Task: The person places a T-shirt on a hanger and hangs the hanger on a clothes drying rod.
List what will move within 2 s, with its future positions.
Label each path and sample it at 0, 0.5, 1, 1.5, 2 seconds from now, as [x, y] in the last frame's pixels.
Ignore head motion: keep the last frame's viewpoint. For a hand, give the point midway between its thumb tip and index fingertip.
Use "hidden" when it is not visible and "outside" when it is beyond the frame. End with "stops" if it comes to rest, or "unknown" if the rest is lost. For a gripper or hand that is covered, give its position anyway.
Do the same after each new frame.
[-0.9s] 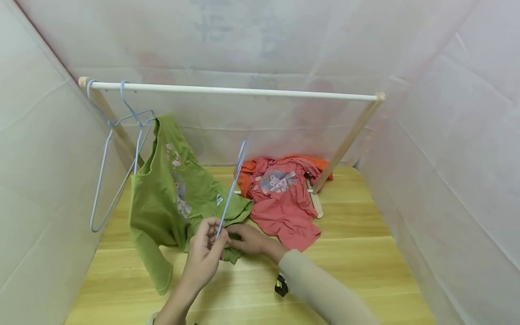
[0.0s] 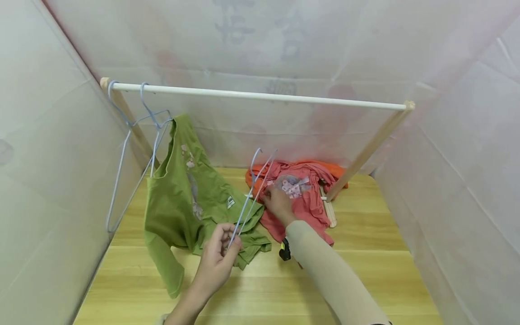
light blue wire hanger: [252, 194] [258, 193] [266, 200] [267, 201] [268, 191]
pink printed T-shirt: [297, 194] [295, 198] [298, 206] [295, 208] [293, 208]
left hand: [242, 238] [244, 240] [249, 245] [249, 238] [253, 222]
right hand: [265, 196] [280, 188] [299, 172] [297, 172] [289, 174]

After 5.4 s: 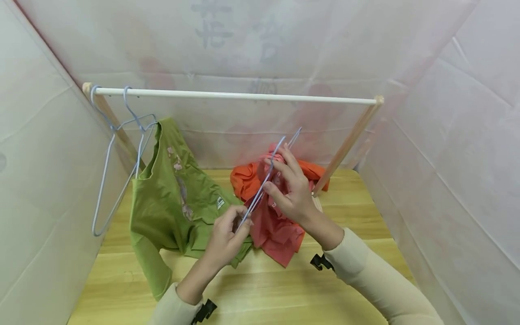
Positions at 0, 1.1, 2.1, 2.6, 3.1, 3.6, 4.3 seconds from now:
light blue wire hanger: [270, 176] [286, 178] [293, 177] [284, 187] [271, 197] [268, 198] [281, 189]
pink printed T-shirt: [278, 208] [280, 206] [274, 206] [270, 214] [264, 221] [259, 221] [262, 212]
left hand: [253, 221] [256, 240] [246, 236] [258, 223] [258, 207] [253, 203] [224, 224]
right hand: [269, 172] [299, 156] [299, 162] [277, 183] [258, 200] [260, 202] [282, 186]

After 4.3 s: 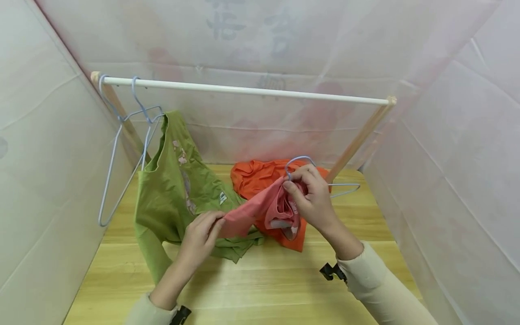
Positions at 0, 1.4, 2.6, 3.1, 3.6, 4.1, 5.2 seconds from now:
light blue wire hanger: [288, 188] [263, 199] [248, 206] [245, 206] [244, 206] [252, 208] [275, 201]
pink printed T-shirt: [268, 209] [266, 217] [275, 213] [277, 212] [277, 212] [276, 216] [274, 222]
left hand: [228, 221] [264, 204] [251, 210] [248, 208] [248, 209] [256, 211] [236, 218]
right hand: [290, 184] [271, 200] [311, 195] [325, 188] [331, 186] [273, 207] [278, 203]

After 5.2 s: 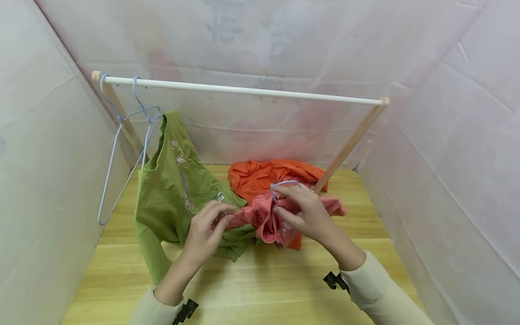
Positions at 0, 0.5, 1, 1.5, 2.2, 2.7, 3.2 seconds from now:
light blue wire hanger: [275, 199] [287, 198] [300, 191] [304, 189] [294, 196] [286, 190] [286, 190]
pink printed T-shirt: [273, 218] [278, 215] [280, 209] [277, 208] [282, 208] stops
left hand: [236, 215] [228, 222] [209, 218] [208, 222] [251, 213] [241, 208] [241, 209]
right hand: [278, 200] [293, 199] [311, 194] [321, 188] [306, 197] [317, 189] [324, 188]

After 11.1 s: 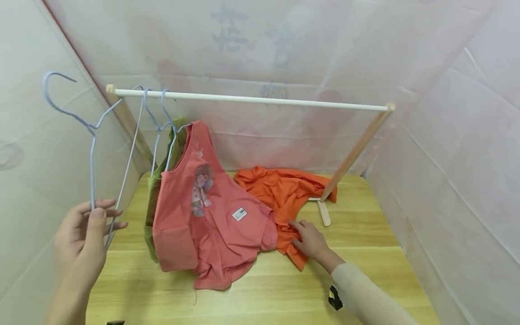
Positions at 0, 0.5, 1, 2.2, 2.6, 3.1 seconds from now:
light blue wire hanger: [110, 158] [78, 202] [170, 203] [238, 216] [236, 212] [237, 205]
orange T-shirt: [284, 199] [290, 200] [294, 204] [299, 198] [297, 197] [293, 212]
left hand: [103, 207] [52, 289] [131, 289] [218, 260] [215, 260] [212, 258]
right hand: [293, 233] [314, 236] [329, 239] [256, 200] [260, 192] [274, 166]

